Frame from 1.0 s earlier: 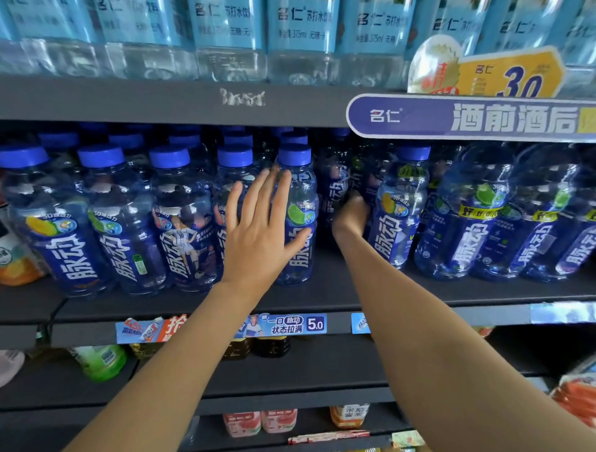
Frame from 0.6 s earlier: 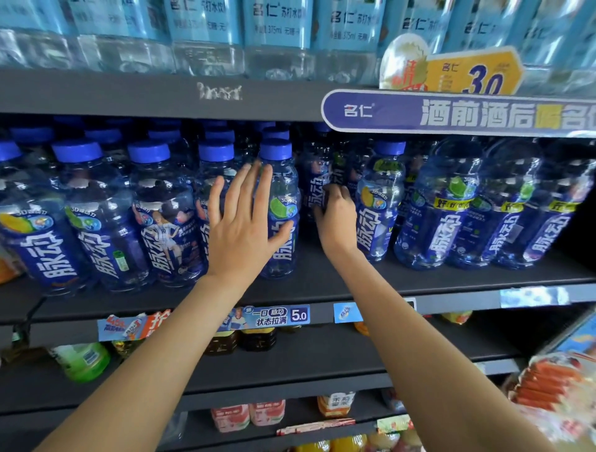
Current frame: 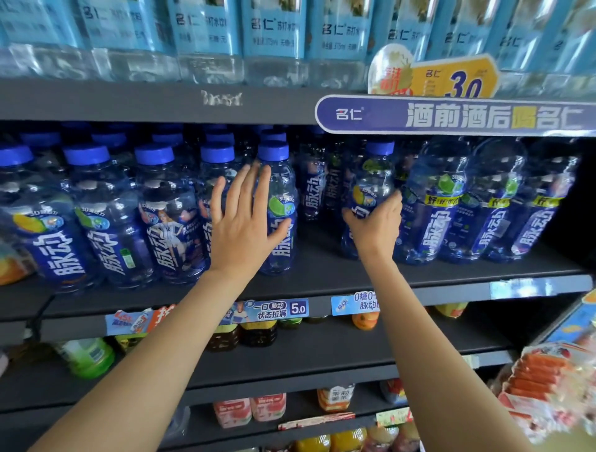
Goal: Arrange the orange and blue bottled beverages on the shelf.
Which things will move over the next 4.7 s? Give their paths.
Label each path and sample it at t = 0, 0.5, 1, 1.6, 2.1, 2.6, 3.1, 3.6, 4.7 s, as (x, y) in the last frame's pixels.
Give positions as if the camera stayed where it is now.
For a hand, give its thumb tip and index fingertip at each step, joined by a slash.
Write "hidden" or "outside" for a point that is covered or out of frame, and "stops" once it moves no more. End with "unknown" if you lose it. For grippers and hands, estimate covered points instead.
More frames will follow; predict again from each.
blue bottle with yellow fruit label: (370, 199) (316, 185) (316, 184) (314, 183) (315, 183) (376, 195) (376, 197) (376, 197) (329, 207)
left hand: (284, 211)/(255, 165) (285, 209)/(255, 164) (285, 209)/(255, 164) (284, 210)/(255, 163) (286, 210)/(256, 164) (284, 210)/(255, 164) (284, 208)/(257, 164) (284, 210)/(256, 165) (246, 251)/(234, 225)
right hand: (345, 209)/(396, 190) (303, 218)/(331, 212) (316, 219)/(323, 208) (343, 192)/(381, 180) (301, 192)/(340, 168) (353, 209)/(401, 189) (308, 183)/(323, 176) (298, 201)/(329, 191) (309, 222)/(356, 183)

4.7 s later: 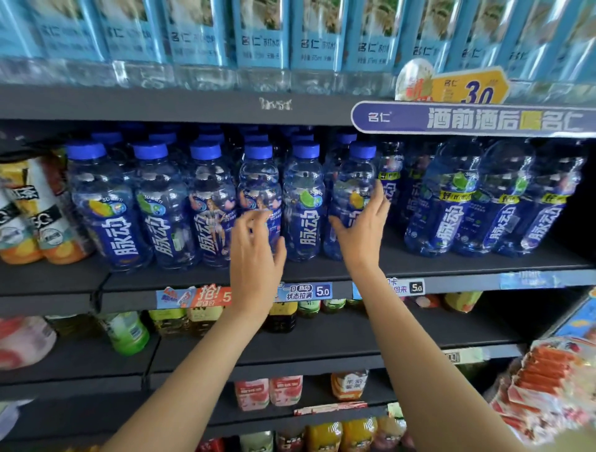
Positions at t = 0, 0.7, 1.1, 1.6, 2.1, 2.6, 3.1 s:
left hand: (280, 237)/(270, 214) (304, 234)/(286, 231) (198, 241)/(169, 219) (171, 277)/(199, 231) (179, 259)/(210, 226) (166, 251)/(133, 233) (176, 245)/(150, 245)
right hand: (334, 215)/(378, 179) (333, 230)/(369, 208) (248, 222)/(277, 199) (239, 226)/(283, 217) (245, 228)/(279, 221) (194, 237)/(240, 221) (204, 236)/(241, 219)

